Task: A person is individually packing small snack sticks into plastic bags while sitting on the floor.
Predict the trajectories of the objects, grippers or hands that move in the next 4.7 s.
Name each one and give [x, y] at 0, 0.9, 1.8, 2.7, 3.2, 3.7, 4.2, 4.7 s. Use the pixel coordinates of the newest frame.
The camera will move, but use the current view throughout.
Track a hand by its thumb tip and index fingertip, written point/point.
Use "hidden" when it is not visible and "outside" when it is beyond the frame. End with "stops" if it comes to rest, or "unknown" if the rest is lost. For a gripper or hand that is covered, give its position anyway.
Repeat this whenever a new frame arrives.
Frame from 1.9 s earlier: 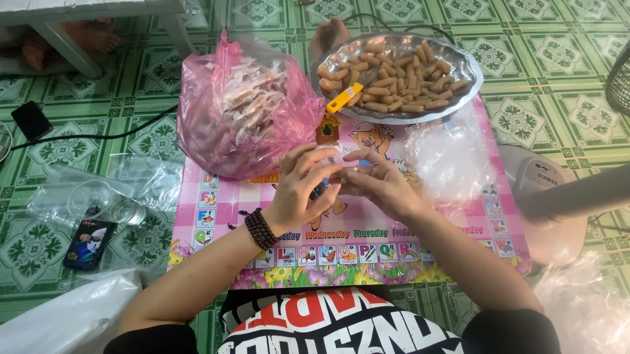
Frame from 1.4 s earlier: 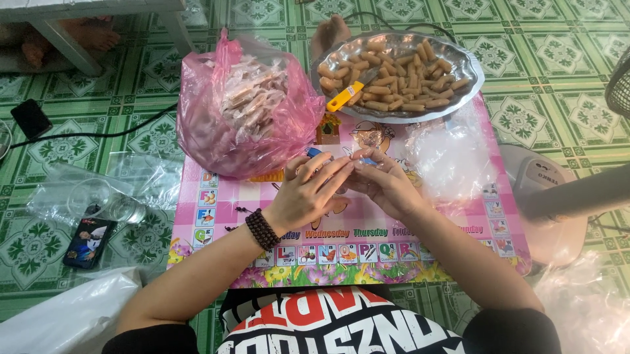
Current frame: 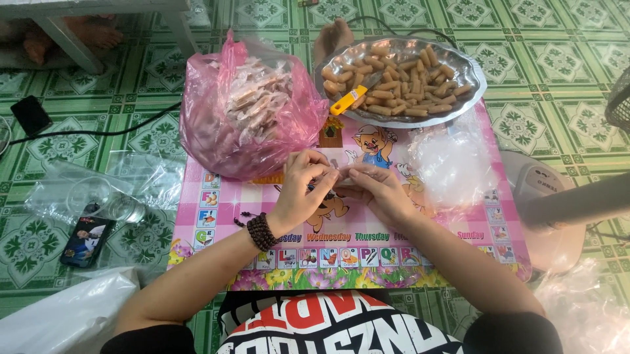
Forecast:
snack stick in clear plastic wrapper: [342, 174] [354, 181] [355, 184] [362, 189] [361, 179] [358, 178] [350, 173] [350, 167]
left hand: [338, 172]/[335, 178] [345, 180]/[349, 176] [336, 180]/[352, 178] [341, 184]/[355, 182] [346, 181]/[352, 171] [335, 174]/[347, 168] [333, 170]/[343, 163] [340, 172]/[344, 147]
right hand: [353, 173]/[342, 173] [364, 159]/[337, 164] [349, 195]/[340, 160] [380, 165]/[342, 153] [393, 171]/[347, 148] [393, 173]/[344, 147] [385, 177]/[340, 150] [380, 180]/[339, 157]

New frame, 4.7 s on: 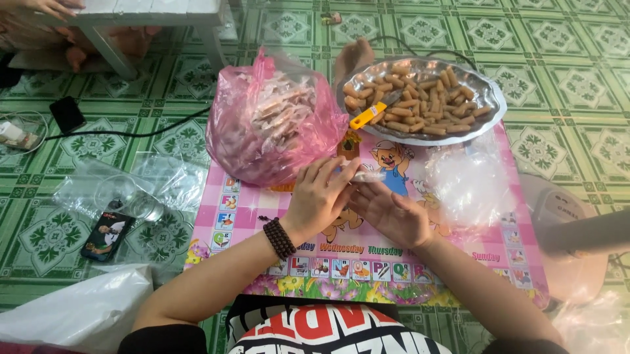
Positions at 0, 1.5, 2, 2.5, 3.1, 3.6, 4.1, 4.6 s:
snack stick in clear plastic wrapper: [366, 177] [369, 203] [354, 206] [363, 194] [374, 205] [353, 209] [367, 205] [355, 182]
left hand: [356, 182]/[361, 157] [356, 205]/[381, 187] [349, 193]/[356, 209] [351, 192]/[363, 189] [362, 210]/[378, 197] [348, 194]/[358, 202] [358, 209]/[375, 202] [343, 180]/[352, 171]
right hand: [396, 192]/[355, 167] [375, 189]/[370, 212] [366, 204]/[352, 197] [375, 187]/[365, 203] [370, 190]/[383, 218] [361, 223]/[353, 199] [373, 186]/[382, 222] [385, 174]/[360, 192]

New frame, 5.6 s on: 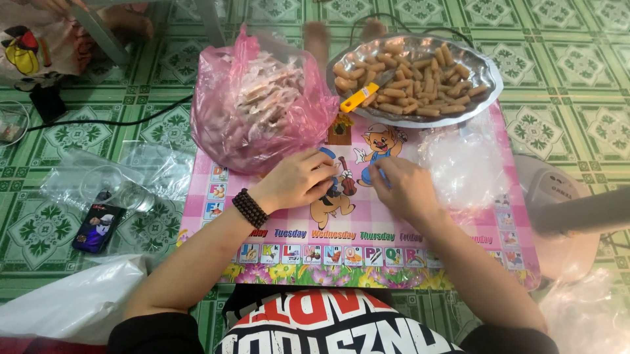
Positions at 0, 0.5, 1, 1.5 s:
left hand: [332, 179]/[334, 174] [336, 182]/[341, 174] [373, 274]/[390, 249] [379, 296]/[405, 269]
right hand: [372, 166]/[374, 166] [379, 166]/[381, 156] [355, 186]/[361, 168] [362, 192]/[364, 166]

